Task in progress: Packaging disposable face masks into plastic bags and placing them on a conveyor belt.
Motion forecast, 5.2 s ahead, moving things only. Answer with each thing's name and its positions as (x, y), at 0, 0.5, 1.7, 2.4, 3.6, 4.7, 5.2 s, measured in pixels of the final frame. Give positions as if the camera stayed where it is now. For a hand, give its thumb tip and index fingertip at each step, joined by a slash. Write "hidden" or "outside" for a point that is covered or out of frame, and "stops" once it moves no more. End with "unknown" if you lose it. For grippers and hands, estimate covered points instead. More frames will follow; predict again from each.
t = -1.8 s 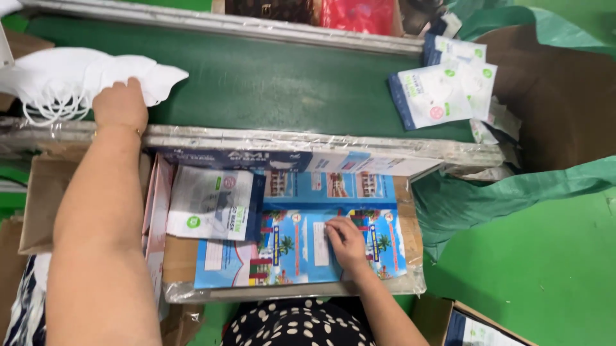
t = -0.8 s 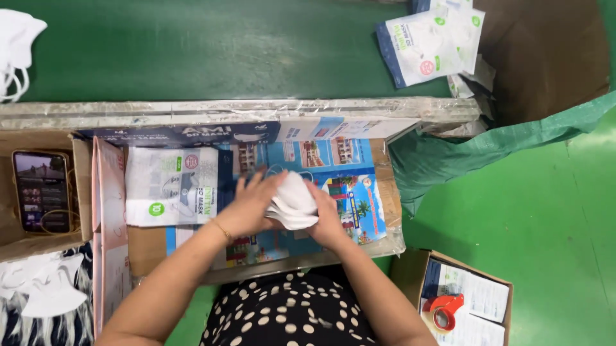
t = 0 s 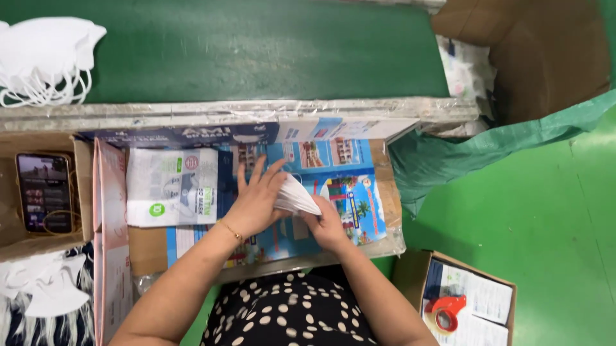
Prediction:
stack of white face masks: (296, 197) (303, 211) (274, 235) (300, 205) (284, 221) hidden hidden
white and navy plastic mask bag: (178, 185) (178, 185) (193, 187) (244, 195) (264, 227) (277, 232) (434, 26)
left hand: (287, 218)/(284, 173) (292, 226)/(304, 184) (237, 192)/(233, 193) (282, 209)/(274, 210) (267, 193)/(265, 195) (260, 220)/(255, 216) (160, 188)/(145, 169)
right hand: (300, 215)/(304, 193) (299, 228)/(304, 202) (294, 239)/(293, 231) (295, 214)/(292, 207) (280, 235)/(277, 220) (289, 224)/(292, 223) (338, 164)/(328, 160)

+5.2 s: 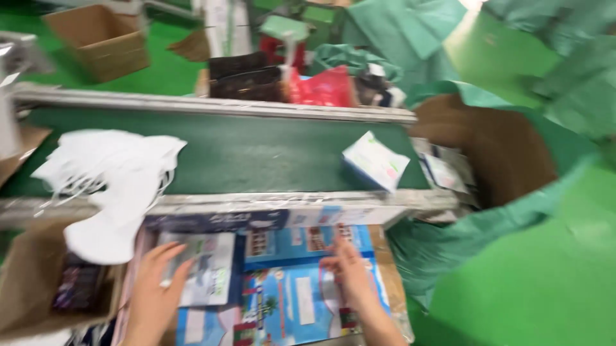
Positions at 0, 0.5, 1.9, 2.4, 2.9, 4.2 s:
white face mask: (99, 238) (99, 238) (111, 227) (107, 253) (173, 275) hidden
white face mask: (120, 204) (120, 204) (150, 196) (151, 302) (179, 300) hidden
right hand: (340, 247)/(331, 244) (307, 283)/(303, 279) (174, 223)/(153, 207) (137, 260)/(128, 257) (179, 245)/(181, 240) (295, 285)/(294, 273)

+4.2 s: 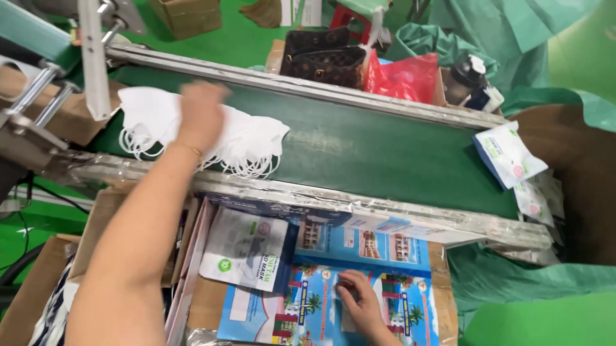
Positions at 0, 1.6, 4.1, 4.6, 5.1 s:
stack of white face masks: (248, 137) (338, 270) (303, 250) (303, 248) (303, 241)
small bunch of white face masks: hidden (208, 159) (212, 187) stops
left hand: (223, 114)/(226, 96) (266, 239)/(252, 214) (213, 187)/(197, 182) (221, 185)/(196, 155) (218, 176)/(195, 146)
right hand: (340, 289)/(340, 276) (345, 278)/(344, 264) (314, 261)/(312, 251) (314, 258)/(313, 247) (313, 249)/(312, 242)

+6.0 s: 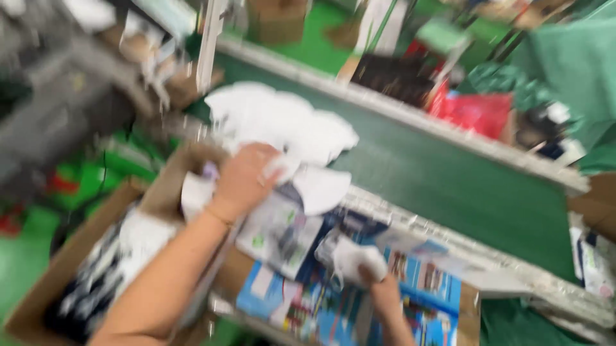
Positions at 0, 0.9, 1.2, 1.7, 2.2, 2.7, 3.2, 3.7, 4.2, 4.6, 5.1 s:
stack of white face masks: (358, 259) (369, 295) (344, 308) (373, 280) (359, 307) hidden hidden hidden hidden hidden hidden
white and navy plastic mask bag: (281, 235) (281, 235) (288, 228) (326, 265) (335, 313) (331, 331) (331, 327) (513, 249) stops
white face mask: (322, 188) (322, 188) (322, 188) (322, 188) (322, 188) (322, 188) (322, 188) (322, 188) (341, 240) (348, 201) (310, 264)
small bunch of white face masks: (277, 168) (303, 175) (303, 175) (303, 175) (303, 175) (303, 175) (303, 175) (312, 172) (306, 170) (290, 172) (243, 222)
left hand: (278, 170)/(275, 154) (313, 254)/(314, 245) (321, 249)/(315, 247) (356, 289)/(350, 286) (359, 282)/(357, 281) (352, 302)/(347, 294) (349, 297)/(344, 289) (292, 208)/(311, 185) (285, 205)/(303, 185) (262, 200)/(282, 187) (261, 233)/(273, 223)
right hand: (362, 270)/(361, 266) (375, 316)/(376, 293) (354, 312)/(356, 291) (366, 292)/(368, 285) (356, 326)/(349, 314) (354, 311)/(359, 297) (364, 310)/(365, 309) (350, 249)/(340, 256) (367, 228)/(367, 224) (366, 204)/(371, 190) (334, 274)/(323, 266)

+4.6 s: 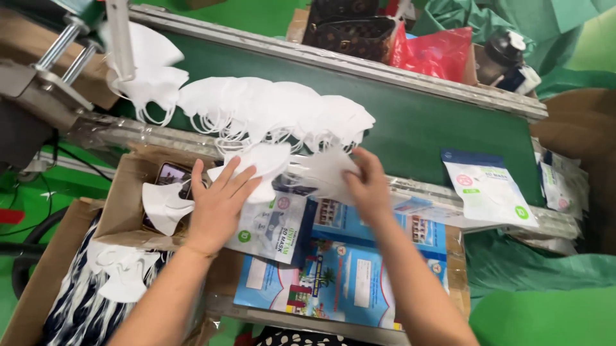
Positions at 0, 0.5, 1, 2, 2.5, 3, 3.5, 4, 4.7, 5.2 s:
white and navy plastic mask bag: (486, 187) (486, 187) (486, 187) (486, 187) (486, 187) (486, 187) (486, 187) (548, 176) hidden hidden
white face mask: (325, 173) (282, 255) (298, 204) hidden hidden hidden hidden hidden hidden hidden
small bunch of white face masks: (258, 168) (215, 244) (247, 222) (292, 265) (333, 255) (346, 244) hidden hidden hidden hidden
white face mask: (166, 206) (166, 206) (166, 206) (169, 175) hidden hidden hidden hidden hidden hidden
stack of white face masks: hidden (339, 118) (339, 118) (339, 118) (339, 118) (339, 118) (374, 127) (401, 131) (365, 271) (402, 250)
left hand: (234, 194)/(253, 176) (242, 231)/(252, 218) (263, 215)/(259, 204) (161, 191)/(156, 183) (278, 253)/(273, 218) (320, 247)/(324, 234) (376, 155)/(372, 117) (393, 137)/(392, 138) (359, 279)/(379, 245) (320, 110)/(314, 93)
right hand: (345, 175)/(347, 159) (326, 255)/(314, 251) (321, 221)/(318, 213) (324, 264)/(314, 243) (346, 271)/(356, 243) (353, 273)/(368, 236) (378, 275)/(385, 254) (474, 194)/(498, 173) (365, 271)/(379, 240) (412, 269)/(410, 261)

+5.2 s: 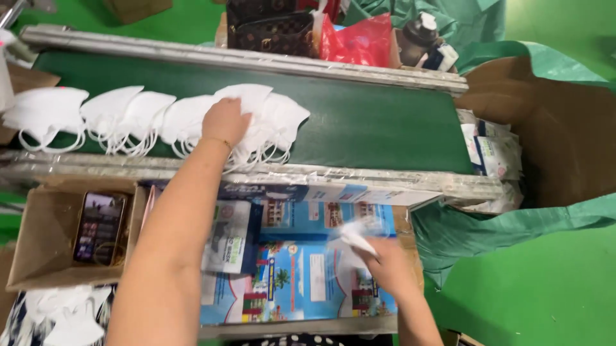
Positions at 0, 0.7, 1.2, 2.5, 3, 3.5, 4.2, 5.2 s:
stack of white face masks: (356, 237) (341, 232) (332, 260) (338, 250) (302, 286) (310, 241) (310, 266) hidden
white and navy plastic mask bag: (231, 236) (231, 236) (231, 236) (231, 236) (220, 228) (254, 245) (288, 277) (439, 153)
left hand: (247, 112)/(239, 97) (295, 203)/(298, 187) (270, 160)/(279, 146) (250, 242)/(247, 223) (264, 233)/(256, 234) (292, 249)/(287, 249) (288, 244)/(281, 247) (308, 187)/(316, 167)
right hand: (360, 253)/(359, 246) (360, 232)/(351, 218) (340, 264)/(341, 258) (349, 264)/(338, 253) (305, 281)/(302, 269) (303, 263)/(299, 252) (317, 292)/(304, 263) (417, 224)/(406, 211)

